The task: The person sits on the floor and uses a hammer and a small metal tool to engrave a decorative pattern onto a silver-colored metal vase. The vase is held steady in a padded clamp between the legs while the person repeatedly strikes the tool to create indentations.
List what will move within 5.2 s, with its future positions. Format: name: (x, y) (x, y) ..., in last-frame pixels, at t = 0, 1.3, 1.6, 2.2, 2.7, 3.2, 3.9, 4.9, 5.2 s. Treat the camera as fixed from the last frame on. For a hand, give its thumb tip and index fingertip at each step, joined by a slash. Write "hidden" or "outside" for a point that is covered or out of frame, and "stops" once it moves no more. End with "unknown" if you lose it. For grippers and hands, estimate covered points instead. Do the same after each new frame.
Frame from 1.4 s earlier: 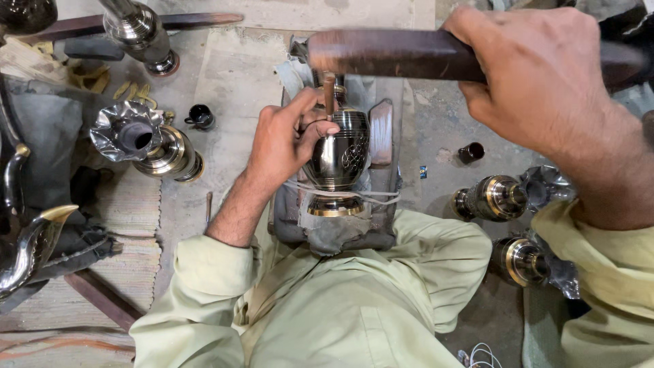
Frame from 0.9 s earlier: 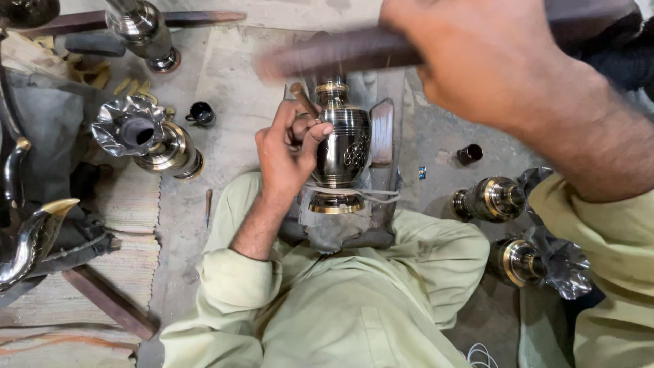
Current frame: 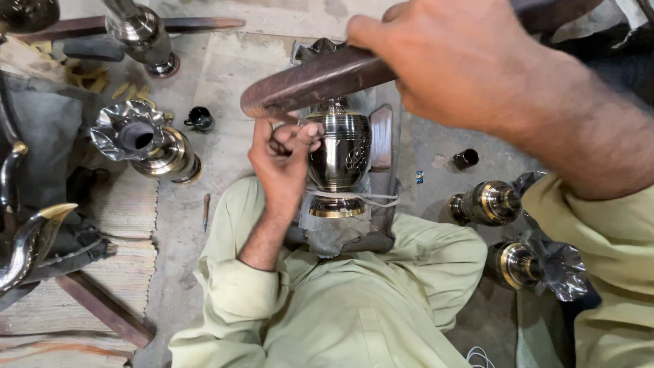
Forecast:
dark wooden mallet stick: (419, 49) (472, 52) (511, 62) (493, 94) (488, 131) (497, 107) (484, 140) (448, 43) (408, 52)
small engraving chisel: (296, 122) (329, 116) (360, 105) (378, 114) (346, 100) (365, 118) (376, 137) (316, 114) (310, 134)
left hand: (314, 125)/(299, 118) (347, 127)/(328, 124) (362, 125)/(352, 100) (377, 133)/(370, 110) (354, 126)/(347, 95) (365, 139)/(357, 118) (366, 149)/(372, 132) (332, 132)/(317, 120) (327, 134)/(310, 133)
right hand: (404, 66)/(369, 43) (472, 66)/(461, 39) (504, 88)/(499, 50) (488, 126)/(501, 94) (480, 149)/(484, 119) (485, 120)/(489, 91) (469, 159)/(487, 137) (435, 58)/(401, 21) (400, 59)/(367, 37)

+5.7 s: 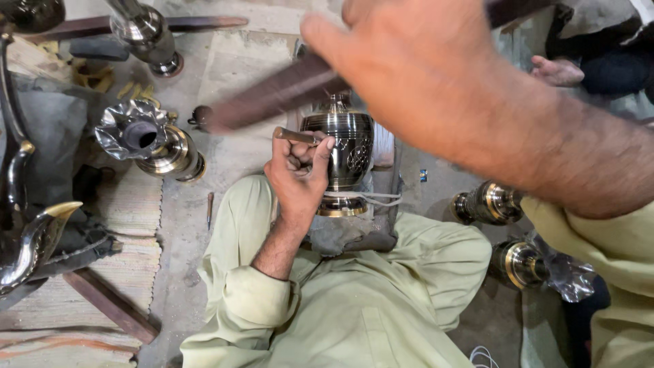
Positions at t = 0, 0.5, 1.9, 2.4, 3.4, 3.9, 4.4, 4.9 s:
dark wooden mallet stick: (373, 61) (404, 85) (447, 125) (447, 148) (461, 156) (475, 145) (416, 124) (453, 117)
small engraving chisel: (304, 138) (294, 142) (334, 157) (278, 142) (354, 157) (333, 150) (302, 161) (320, 158)
left hand: (327, 141)/(312, 139) (317, 151)/(305, 136) (325, 165)/(336, 150) (306, 154)/(292, 137) (334, 166)/(353, 148) (332, 159)/(335, 145) (324, 157)/(309, 156) (333, 157)/(326, 148)
right hand: (364, 62)/(351, 42) (414, 113)/(404, 74) (464, 133)/(453, 106) (450, 167)/(450, 140) (458, 168)/(458, 138) (463, 160)/(455, 124) (421, 125)/(404, 95) (455, 129)/(419, 97)

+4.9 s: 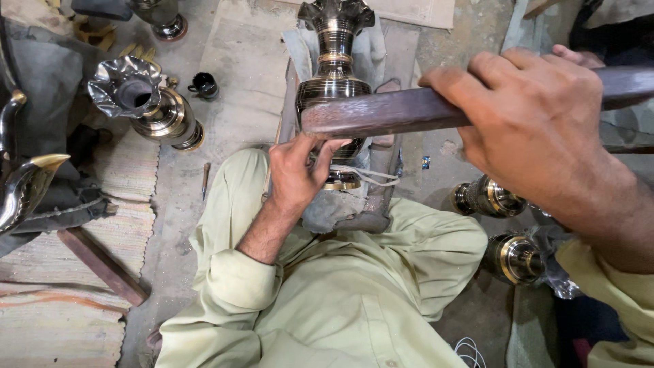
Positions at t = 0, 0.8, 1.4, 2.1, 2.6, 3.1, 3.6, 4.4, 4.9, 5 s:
dark wooden mallet stick: (470, 102) (485, 128) (477, 126) (452, 82) (436, 55) (463, 109) (471, 112) (459, 84) (452, 74) (457, 68)
small engraving chisel: (323, 139) (357, 135) (309, 119) (313, 126) (320, 128) (347, 126) (345, 125) (307, 128) (316, 130) (318, 122)
left hand: (336, 139)/(330, 129) (340, 145)/(356, 123) (322, 128)/(308, 114) (327, 135)/(313, 124) (326, 139)/(313, 122) (340, 143)/(343, 118) (324, 137)/(341, 116) (320, 136)/(307, 130) (332, 133)/(317, 127) (333, 131)/(316, 124)
right hand: (471, 116)/(436, 77) (486, 150)/(484, 106) (470, 146)/(464, 106) (440, 90)/(405, 59) (435, 74)/(420, 37) (468, 124)/(466, 93) (475, 126)/(466, 84) (441, 92)/(411, 67) (429, 74)/(399, 51) (436, 71)/(406, 44)

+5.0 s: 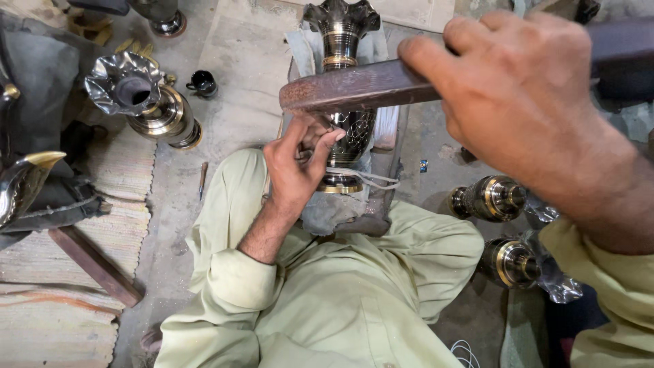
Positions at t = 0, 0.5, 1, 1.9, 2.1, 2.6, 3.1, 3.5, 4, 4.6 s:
dark wooden mallet stick: (465, 72) (481, 75) (512, 128) (482, 122) (486, 105) (479, 101) (481, 103) (475, 105) (444, 101) hidden
small engraving chisel: (321, 123) (333, 122) (351, 114) (362, 124) (362, 120) (354, 118) (345, 123) (323, 118) (290, 124) (263, 46)
left hand: (336, 132)/(320, 124) (336, 133)/(332, 123) (351, 132)/(356, 107) (344, 137)/(360, 114) (346, 136)/(358, 116) (338, 137)/(351, 112) (336, 139)/(344, 111) (334, 132)/(324, 115) (317, 132)/(301, 122) (251, 63)/(260, 49)
right hand: (443, 74)/(415, 47) (475, 90)/(457, 44) (499, 142)/(499, 104) (483, 141)/(485, 104) (484, 128)/(491, 93) (482, 118)/(479, 79) (484, 119)/(478, 81) (472, 124)/(462, 81) (453, 121)/(445, 82) (392, 236)/(403, 197)

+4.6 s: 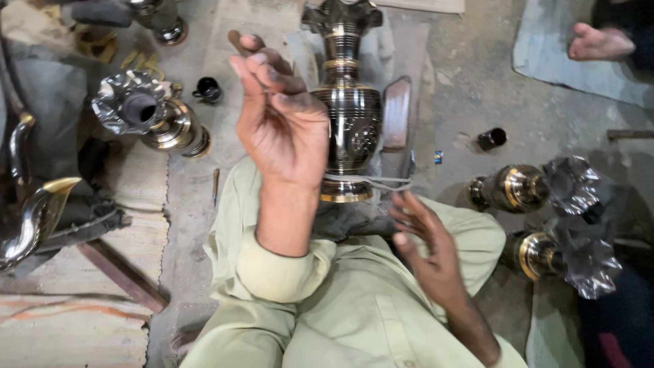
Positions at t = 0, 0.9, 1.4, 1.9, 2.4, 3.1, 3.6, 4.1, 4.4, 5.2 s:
dark wooden mallet stick: hidden hidden hidden (410, 258) (410, 258) (410, 258) (410, 258) (410, 258) (415, 248) (525, 174)
small engraving chisel: (255, 59) (259, 37) (271, 41) (267, 51) (290, 74) (330, 89) (332, 96) (270, 120) (314, 110) (392, 100)
left hand: (245, 76)/(252, 63) (244, 50)/(250, 31) (252, 60)/(260, 48) (255, 64)/(265, 45) (287, 92)/(290, 62) (342, 104)/(332, 79) (354, 112)/(343, 90) (287, 143)/(279, 112) (323, 138)/(323, 110) (383, 125)/(388, 92)
right hand: (400, 239)/(411, 198) (316, 260)/(328, 223) (305, 268)/(322, 223) (302, 276)/(319, 232) (301, 294)/(310, 250) (303, 276)/(305, 242) (309, 290)/(310, 274) (392, 239)/(398, 231) (393, 234)/(389, 228) (446, 193)/(438, 175)

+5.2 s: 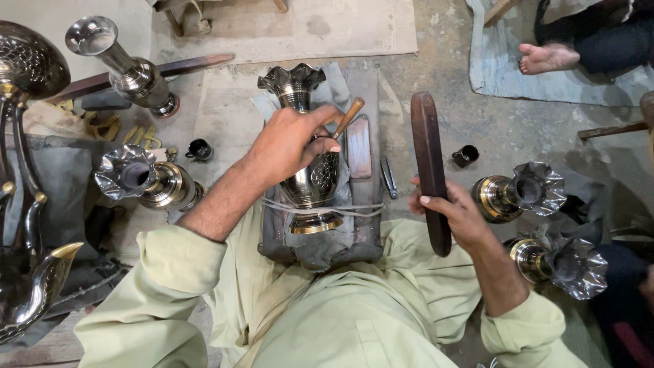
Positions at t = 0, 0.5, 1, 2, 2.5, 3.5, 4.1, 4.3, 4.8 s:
dark wooden mallet stick: (431, 174) (431, 123) (423, 102) (379, 116) (415, 135) (414, 181) (416, 131) (413, 113) (396, 91)
small engraving chisel: (342, 125) (346, 127) (327, 130) (262, 118) (345, 128) (354, 135) (343, 132) (337, 130) (316, 130)
left hand: (340, 147)/(338, 118) (339, 147)/(340, 120) (327, 145)/(317, 125) (292, 129)/(277, 122) (340, 154)/(344, 122) (342, 159)/(352, 135) (336, 155)/(340, 129) (333, 152)/(332, 124) (320, 146)/(306, 133)
right hand: (424, 198)/(416, 181) (446, 134)/(447, 104) (440, 108)/(437, 85) (420, 140)/(430, 108) (414, 166)/(430, 144) (434, 200)/(434, 173) (436, 149)/(450, 127) (436, 133)/(452, 115) (420, 103)/(400, 69)

